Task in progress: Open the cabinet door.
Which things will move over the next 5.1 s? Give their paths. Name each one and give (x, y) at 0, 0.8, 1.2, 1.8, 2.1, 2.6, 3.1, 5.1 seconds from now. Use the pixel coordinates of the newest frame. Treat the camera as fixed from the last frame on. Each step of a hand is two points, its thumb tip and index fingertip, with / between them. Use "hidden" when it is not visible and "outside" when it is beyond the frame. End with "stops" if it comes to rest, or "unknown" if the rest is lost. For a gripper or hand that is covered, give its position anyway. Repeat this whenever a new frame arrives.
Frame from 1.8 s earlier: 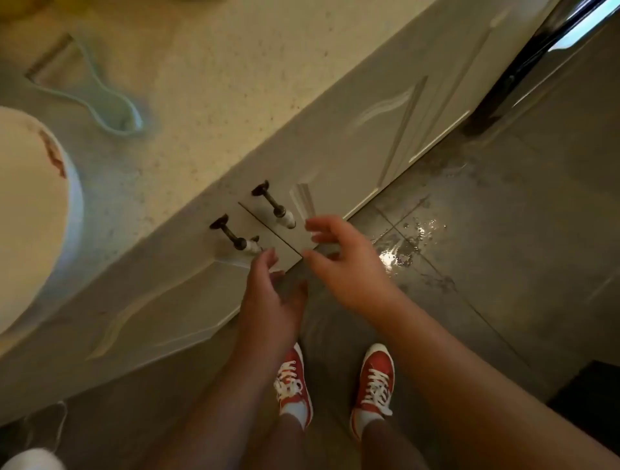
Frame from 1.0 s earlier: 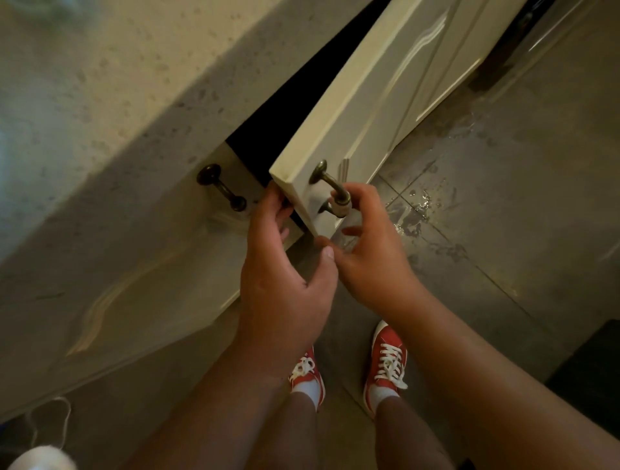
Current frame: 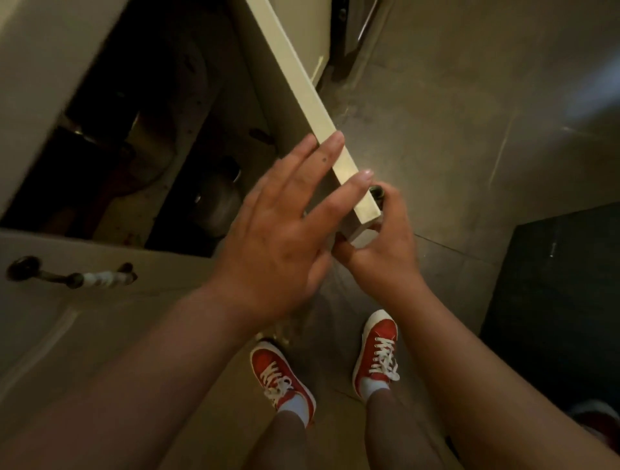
cream cabinet door hinged on its right edge: (295, 116) (310, 63) (314, 48) (334, 49) (321, 103) stops
cream cabinet door hinged on its left edge: (82, 325) (82, 325) (82, 325) (82, 325) (82, 325) (82, 325) (95, 374) outside
left hand: (324, 235)/(358, 167) (455, 112)/(516, 18) (482, 71)/outside (472, 73)/outside (330, 206)/(328, 193) (159, 278)/(135, 274) (152, 256)/(97, 270) outside
right hand: (324, 232)/(360, 182) (447, 130)/(461, 126) (467, 90)/(480, 80) (460, 93)/(467, 86) (361, 184)/(362, 179) (186, 242)/(173, 232) (178, 255)/(145, 237) unknown

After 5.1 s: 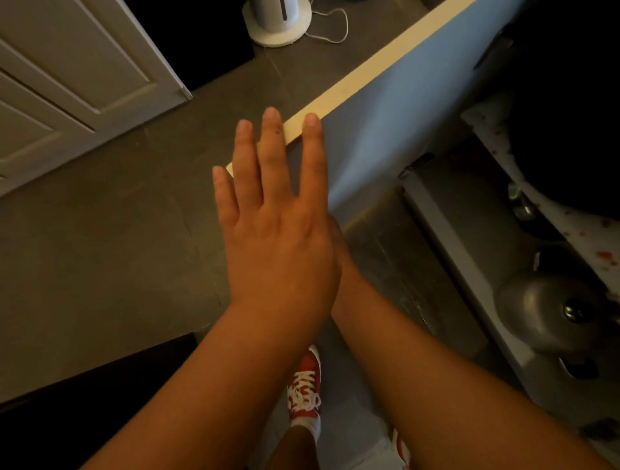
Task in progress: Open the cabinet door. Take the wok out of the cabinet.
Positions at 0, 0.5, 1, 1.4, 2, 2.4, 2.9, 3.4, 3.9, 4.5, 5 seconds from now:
cream cabinet door hinged on its left edge: (387, 126) (367, 112) (354, 103) (331, 120) stops
black wok with wooden handle: (573, 131) (573, 131) (573, 131) (573, 131) (573, 131) (573, 131) outside outside outside outside hidden

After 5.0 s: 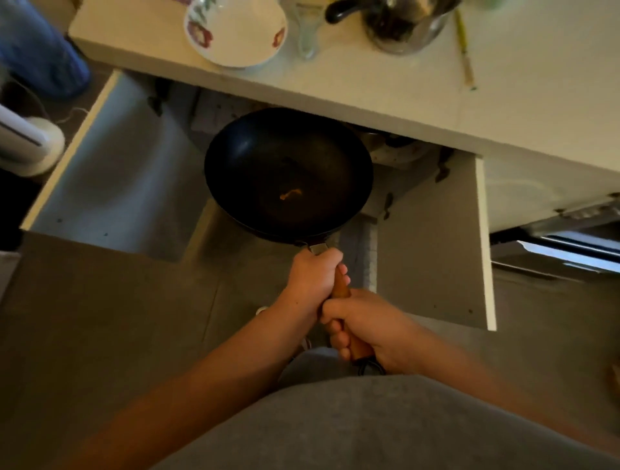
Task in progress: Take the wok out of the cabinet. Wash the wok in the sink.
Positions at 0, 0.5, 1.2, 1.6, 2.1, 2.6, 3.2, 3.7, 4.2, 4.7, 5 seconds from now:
black wok with wooden handle: (289, 175) (395, 202) outside outside outside outside outside outside outside outside outside
left hand: (339, 255)/(342, 263) (466, 313)/(470, 330) outside outside outside outside outside outside outside outside outside
right hand: (319, 322)/(328, 325) (463, 404)/(503, 429) outside outside outside outside outside outside outside outside outside

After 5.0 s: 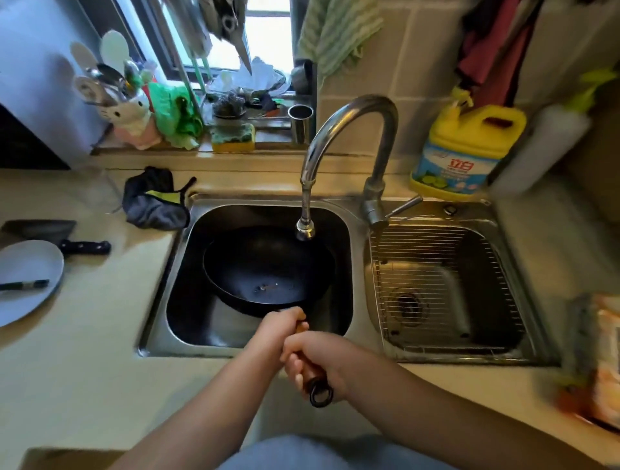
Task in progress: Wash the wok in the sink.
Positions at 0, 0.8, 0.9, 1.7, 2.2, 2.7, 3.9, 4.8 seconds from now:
black wok with wooden handle: (268, 269) (275, 274) (274, 274) (277, 277) (273, 278) (273, 278) (260, 252) (236, 248)
left hand: (301, 317)/(304, 323) (301, 316)/(300, 321) (299, 316)/(297, 320) (282, 322)/(286, 329) (287, 322)/(288, 328) (307, 317)/(308, 325) (335, 317)/(331, 314) (320, 307)/(316, 311)
right hand: (283, 364)/(290, 355) (269, 346)/(270, 346) (271, 334)/(277, 349) (406, 202)/(404, 203) (377, 236)/(375, 239) (286, 344)/(279, 350) (338, 365)/(330, 348) (333, 360)/(321, 345)

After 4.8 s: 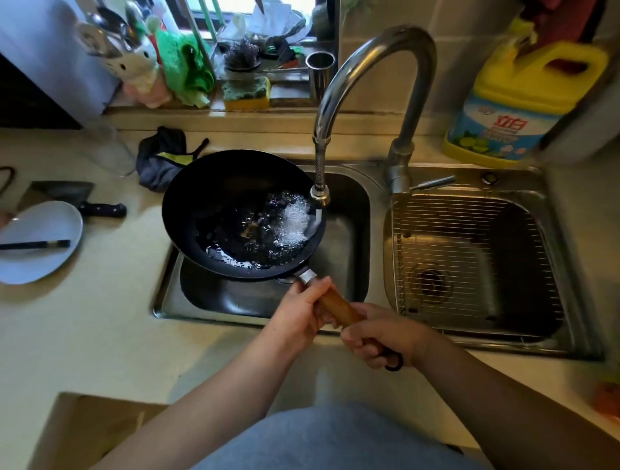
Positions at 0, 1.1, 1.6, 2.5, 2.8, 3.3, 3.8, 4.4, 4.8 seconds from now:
black wok with wooden handle: (243, 215) (287, 241) (279, 222) (265, 241) (264, 232) (264, 231) (274, 241) (289, 237) (298, 220)
left hand: (332, 281)/(327, 285) (346, 297)/(351, 298) (349, 288)/(346, 280) (328, 293)/(333, 295) (324, 278)/(323, 289) (319, 280)/(317, 285) (322, 260)/(323, 271) (346, 249)/(337, 261) (351, 246)/(340, 255)
right hand: (341, 337)/(330, 321) (348, 354)/(339, 341) (355, 340)/(348, 322) (334, 352)/(329, 340) (339, 340)/(326, 333) (326, 329)/(324, 319) (332, 296)/(333, 303) (350, 284)/(344, 287) (353, 274)/(340, 278)

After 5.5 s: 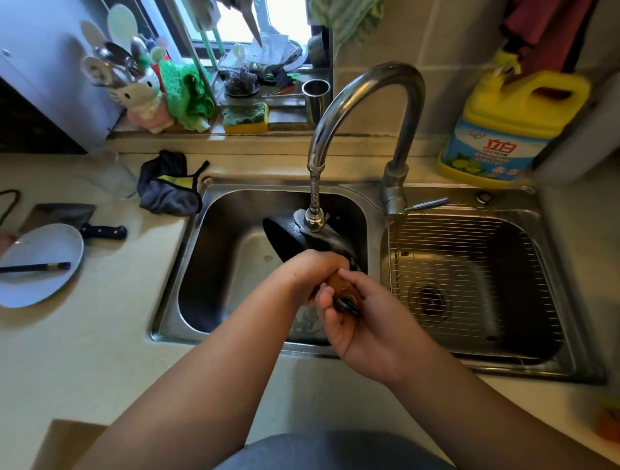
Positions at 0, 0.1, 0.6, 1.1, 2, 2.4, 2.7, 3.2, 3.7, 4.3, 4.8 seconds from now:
black wok with wooden handle: (310, 242) (311, 243) (307, 256) (291, 273) (289, 276) (307, 262) (312, 261) (289, 267) (258, 282) (257, 282) (237, 292)
left hand: (344, 271)/(336, 278) (343, 274)/(335, 281) (338, 283)/(325, 294) (322, 301)/(315, 307) (324, 320)/(317, 325) (329, 305)/(320, 315) (330, 315)/(320, 316) (300, 311)/(293, 314) (262, 313)/(261, 319) (269, 306)/(269, 311) (282, 323)/(279, 328)
right hand: (333, 268)/(311, 285) (330, 270)/(302, 283) (313, 296)/(300, 313) (297, 341)/(286, 356) (289, 360)/(282, 369) (290, 330)/(277, 336) (291, 343)/(281, 345) (287, 314)/(287, 347) (430, 198)/(428, 198) (357, 257)/(352, 272) (249, 381)/(251, 376)

